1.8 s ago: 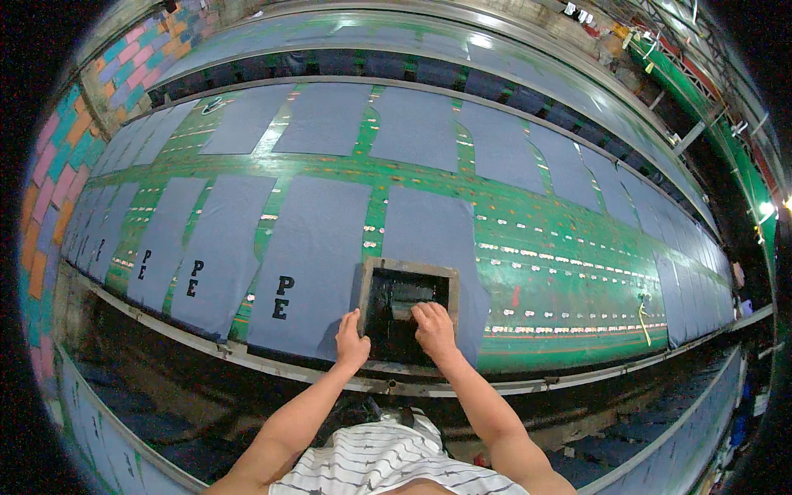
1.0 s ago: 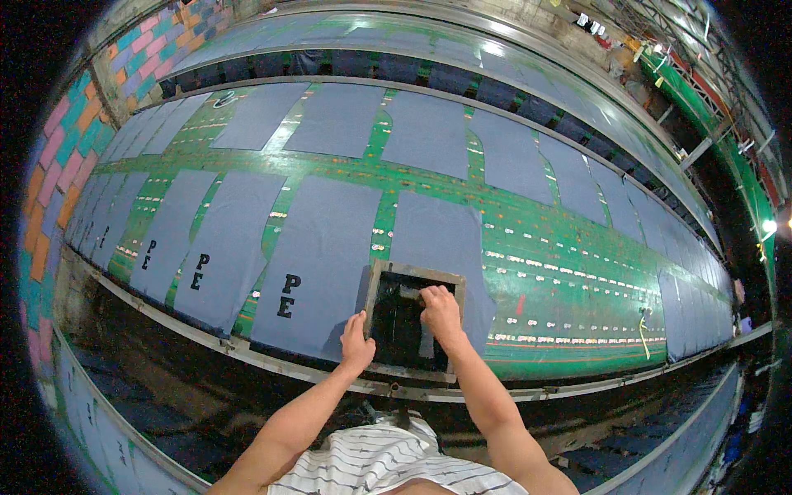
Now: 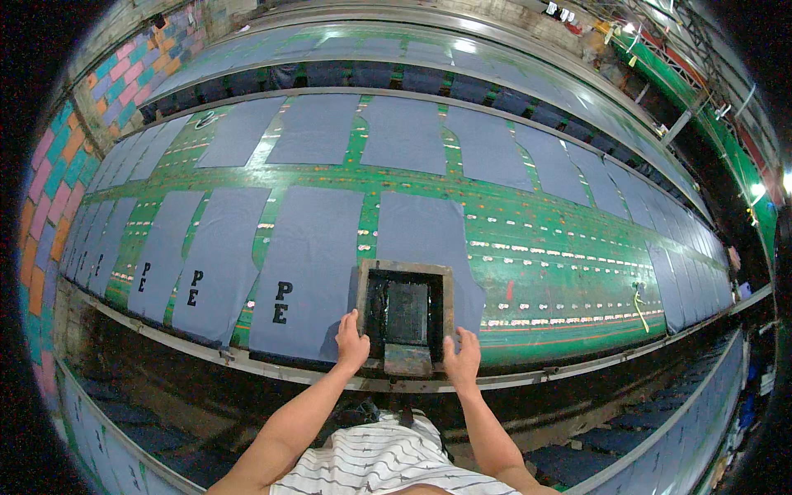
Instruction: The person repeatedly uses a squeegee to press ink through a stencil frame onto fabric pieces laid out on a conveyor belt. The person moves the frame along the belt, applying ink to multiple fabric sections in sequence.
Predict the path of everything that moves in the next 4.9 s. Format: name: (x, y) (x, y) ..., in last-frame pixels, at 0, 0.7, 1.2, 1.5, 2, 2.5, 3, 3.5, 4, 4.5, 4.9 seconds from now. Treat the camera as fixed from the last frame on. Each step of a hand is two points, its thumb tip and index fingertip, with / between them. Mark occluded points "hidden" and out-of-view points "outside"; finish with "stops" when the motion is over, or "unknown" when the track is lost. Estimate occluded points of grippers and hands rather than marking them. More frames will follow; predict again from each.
wooden screen-printing frame: (405, 317) (411, 309) (481, 342) (541, 355) (615, 380) (652, 370) (668, 351) (677, 326) (676, 301) (665, 302) (663, 307)
small ink-stained squeegee: (407, 359) (413, 358) (470, 394) (525, 401) (595, 413) (636, 395) (658, 375) (675, 351) (679, 324) (670, 324) (666, 330)
left hand: (361, 336)/(352, 309) (362, 332)/(355, 302) (426, 356)/(427, 324) (493, 362)/(500, 333) (586, 374)/(596, 353) (632, 360)/(641, 344) (652, 346)/(657, 330) (666, 333)/(667, 317) (666, 312)/(665, 296) (657, 316)/(657, 302) (654, 323)/(654, 308)
right hand: (443, 341)/(454, 328) (457, 339)/(462, 331) (515, 378)/(519, 379) (562, 391)/(566, 391) (620, 416)/(619, 418) (652, 402)/(651, 406) (671, 378)/(669, 381) (683, 345)/(682, 345) (685, 314)/(685, 314) (673, 314)/(672, 310) (671, 320)/(670, 317)

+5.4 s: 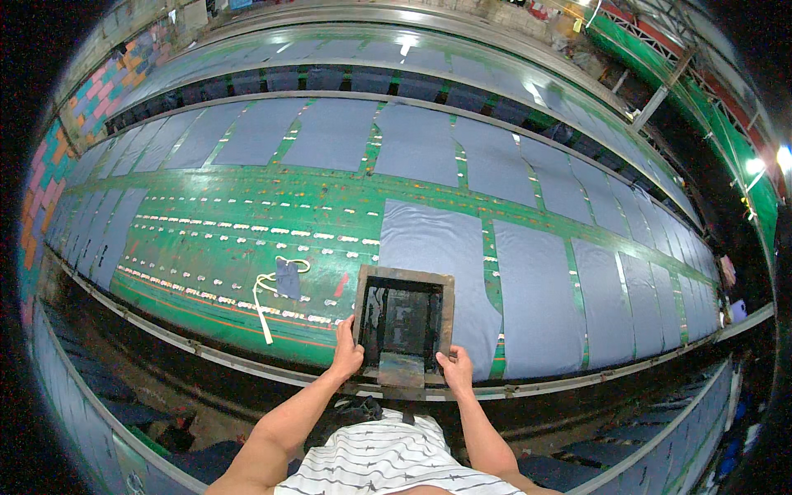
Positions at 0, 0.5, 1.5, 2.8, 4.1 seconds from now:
small ink-stained squeegee: (401, 370) (405, 370) (402, 370) (413, 343) (406, 342)
right hand: (437, 354)/(449, 347) (443, 352)/(450, 349) (441, 353)/(449, 349) (420, 351)/(415, 342) (416, 353)/(409, 340)

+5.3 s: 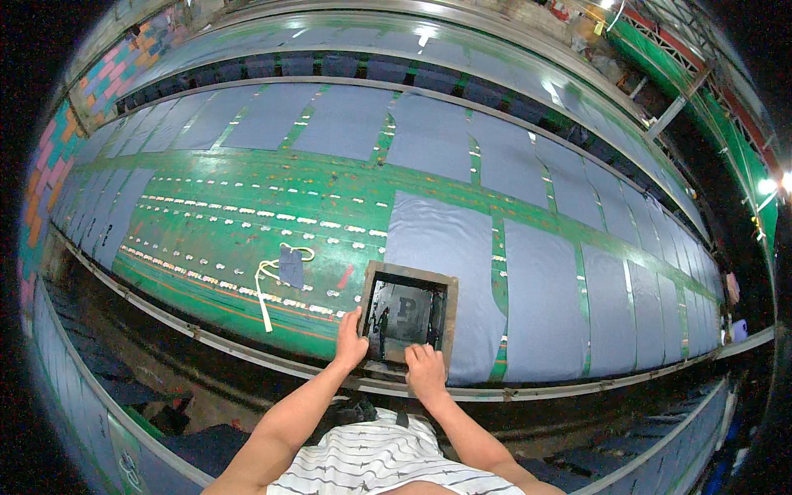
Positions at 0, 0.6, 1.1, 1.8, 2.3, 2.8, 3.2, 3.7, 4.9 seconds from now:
wooden screen-printing frame: (407, 318) (405, 318) (407, 321) (498, 323) (521, 332) stops
small ink-stained squeegee: (406, 353) (403, 366) (404, 365) (500, 367) (522, 374) (523, 375) (522, 374) (521, 375) (530, 365)
left hand: (360, 337)/(358, 308) (359, 334)/(356, 307) (360, 335)/(357, 306) (455, 343)/(453, 314) (483, 353)/(483, 327) stops
right hand: (413, 365)/(408, 351) (424, 362)/(436, 345) (444, 349)/(451, 345) (528, 349)/(534, 339) (545, 359)/(549, 351) (546, 359)/(549, 352) (545, 359)/(549, 352) (546, 360)/(549, 351) (536, 373)/(533, 361)

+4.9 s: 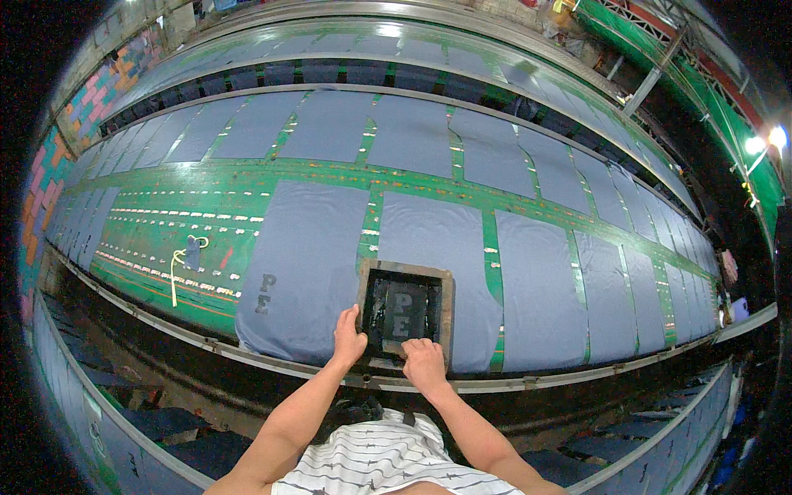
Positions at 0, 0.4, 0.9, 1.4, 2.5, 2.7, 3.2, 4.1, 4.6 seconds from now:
small ink-stained squeegee: (403, 349) (403, 360) (406, 311) (409, 286) (402, 364) (403, 361) stops
right hand: (410, 359)/(406, 345) (411, 369)/(405, 356) (414, 319)/(409, 308) (416, 294)/(411, 282) (407, 380)/(404, 363) (412, 361)/(421, 344) (446, 343)/(450, 340) (450, 349)/(453, 341) (458, 346)/(461, 338)

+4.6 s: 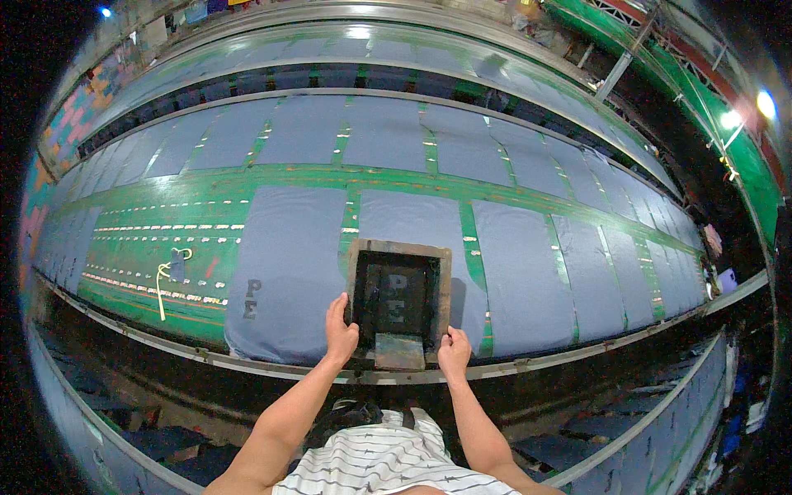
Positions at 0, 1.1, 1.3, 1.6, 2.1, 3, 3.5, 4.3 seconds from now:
wooden screen-printing frame: (396, 301) (504, 300) (507, 304) stops
small ink-stained squeegee: (398, 351) (513, 341) (514, 345) (515, 348) (512, 348) (513, 348) (518, 346) (524, 341)
left hand: (350, 325)/(345, 294) (473, 327)/(467, 301) stops
right hand: (446, 335)/(449, 327) (538, 323)/(538, 317) (538, 328)/(539, 322) (540, 331)/(540, 325) (537, 332)/(538, 325) (538, 331)/(538, 326) (540, 336)/(545, 323) (538, 344)/(531, 338)

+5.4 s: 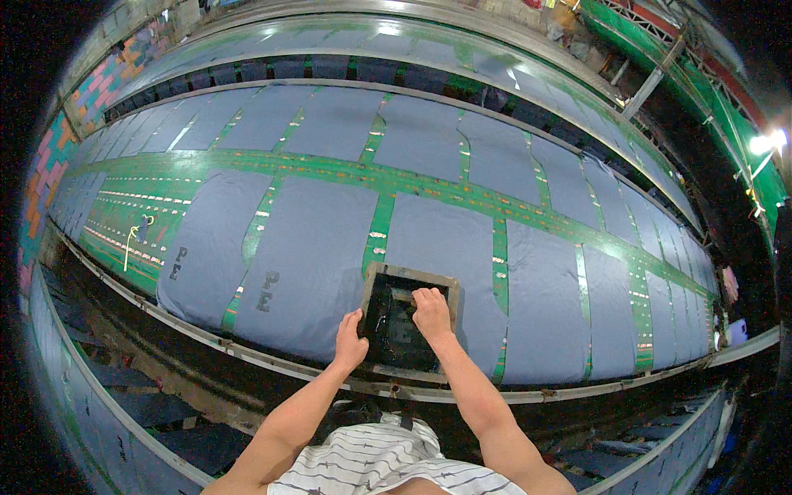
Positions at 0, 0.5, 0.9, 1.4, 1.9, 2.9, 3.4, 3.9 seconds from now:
wooden screen-printing frame: (408, 322) (408, 323) (407, 321) (408, 322) (408, 322) (410, 318) (480, 311) (529, 329)
small ink-stained squeegee: (413, 296) (419, 286) (412, 315) (402, 365) (403, 366) (405, 365) (480, 359) (530, 371)
left hand: (360, 338)/(358, 311) (361, 339)/(358, 312) (361, 339)/(358, 312) (360, 338)/(358, 310) (360, 338)/(358, 311) (360, 339)/(358, 309) (433, 335)/(431, 305) (490, 352)/(490, 327)
right hand: (419, 304)/(416, 296) (425, 297)/(422, 286) (418, 325)/(416, 318) (408, 381)/(403, 364) (441, 347)/(450, 338) (453, 354)/(457, 348) (516, 344)/(518, 339) (556, 355)/(557, 350)

